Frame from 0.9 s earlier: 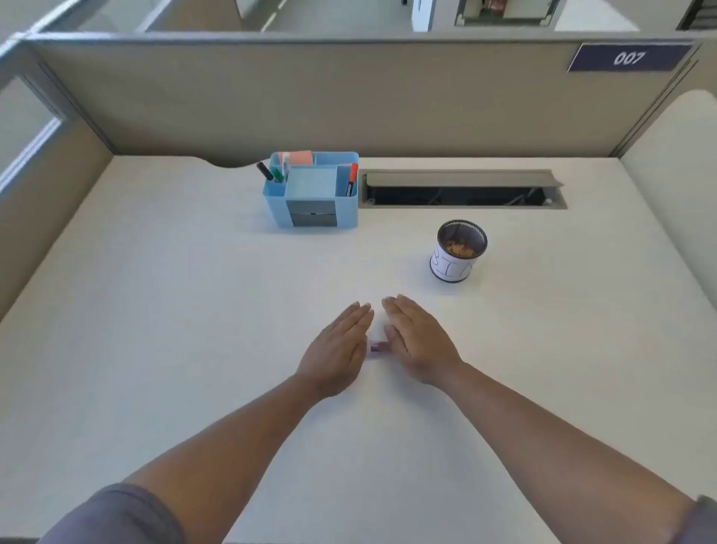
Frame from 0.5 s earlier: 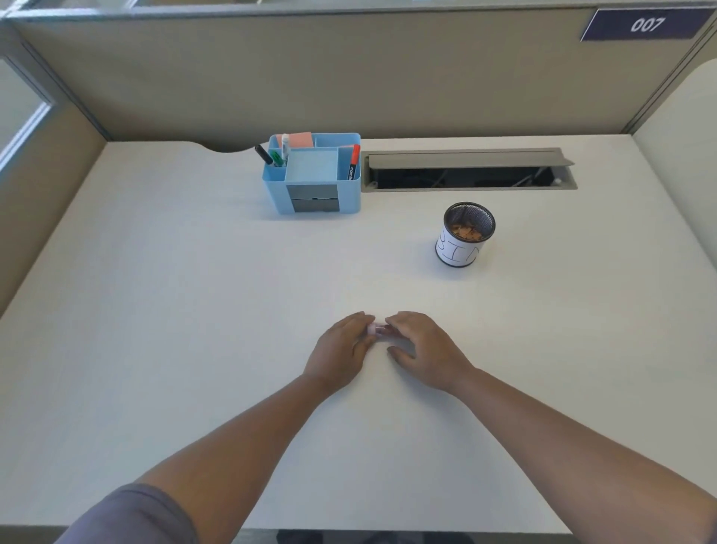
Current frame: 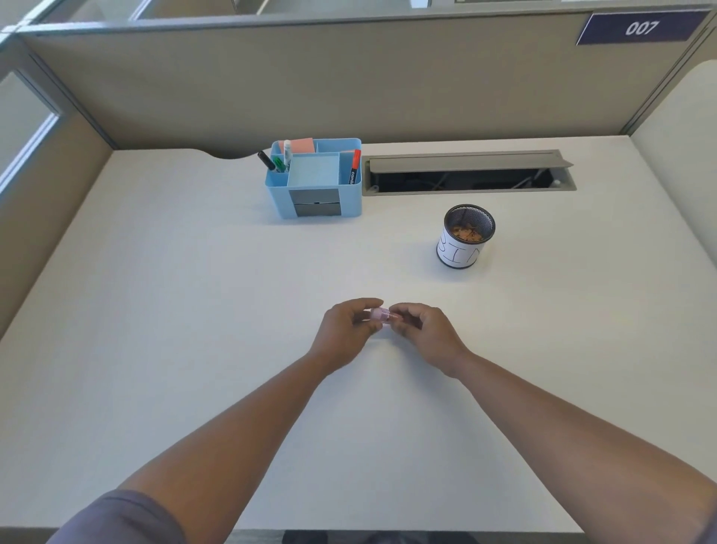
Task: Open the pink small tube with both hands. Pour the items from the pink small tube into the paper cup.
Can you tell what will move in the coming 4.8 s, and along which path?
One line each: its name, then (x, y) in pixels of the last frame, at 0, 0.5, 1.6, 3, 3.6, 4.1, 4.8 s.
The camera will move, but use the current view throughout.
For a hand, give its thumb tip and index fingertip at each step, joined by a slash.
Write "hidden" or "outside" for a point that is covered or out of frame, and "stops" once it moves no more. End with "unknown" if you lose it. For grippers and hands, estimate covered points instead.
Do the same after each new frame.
small translucent pink tube: (387, 316) (385, 312) (387, 311) (464, 234) (485, 228) (487, 217) (491, 216)
small pink tube cap: (375, 314) (375, 308) (375, 307) (386, 283) stops
left hand: (376, 323)/(379, 306) (375, 317)/(377, 301) (370, 312)/(374, 299) (391, 283)/(388, 280) stops
right hand: (393, 322)/(388, 314) (390, 326)/(389, 311) (392, 322)/(387, 312) (468, 250)/(472, 234) (484, 235)/(489, 222) (488, 228)/(496, 208) (491, 225)/(500, 204)

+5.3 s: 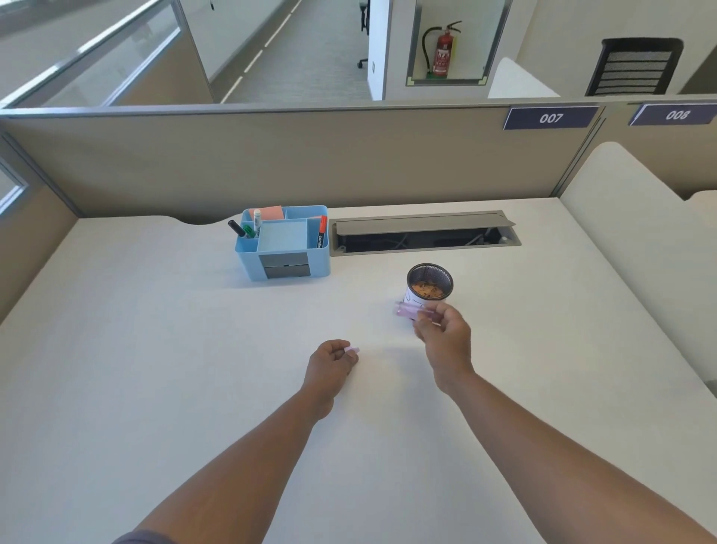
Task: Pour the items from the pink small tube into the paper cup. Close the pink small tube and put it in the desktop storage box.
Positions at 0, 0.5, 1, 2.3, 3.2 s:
small translucent pink tube: (413, 311) (368, 364) (362, 369) (337, 312) (283, 239)
small pink tube cap: (352, 350) (342, 365) (345, 368) (324, 307) (268, 240)
left hand: (353, 350)/(349, 349) (344, 367)/(341, 364) (347, 368)/(345, 364) (313, 353)/(312, 342) (287, 308)/(294, 294)
right hand: (420, 319)/(423, 307) (380, 372)/(378, 360) (376, 376)/(373, 367) (345, 318)/(347, 312) (293, 240)/(293, 232)

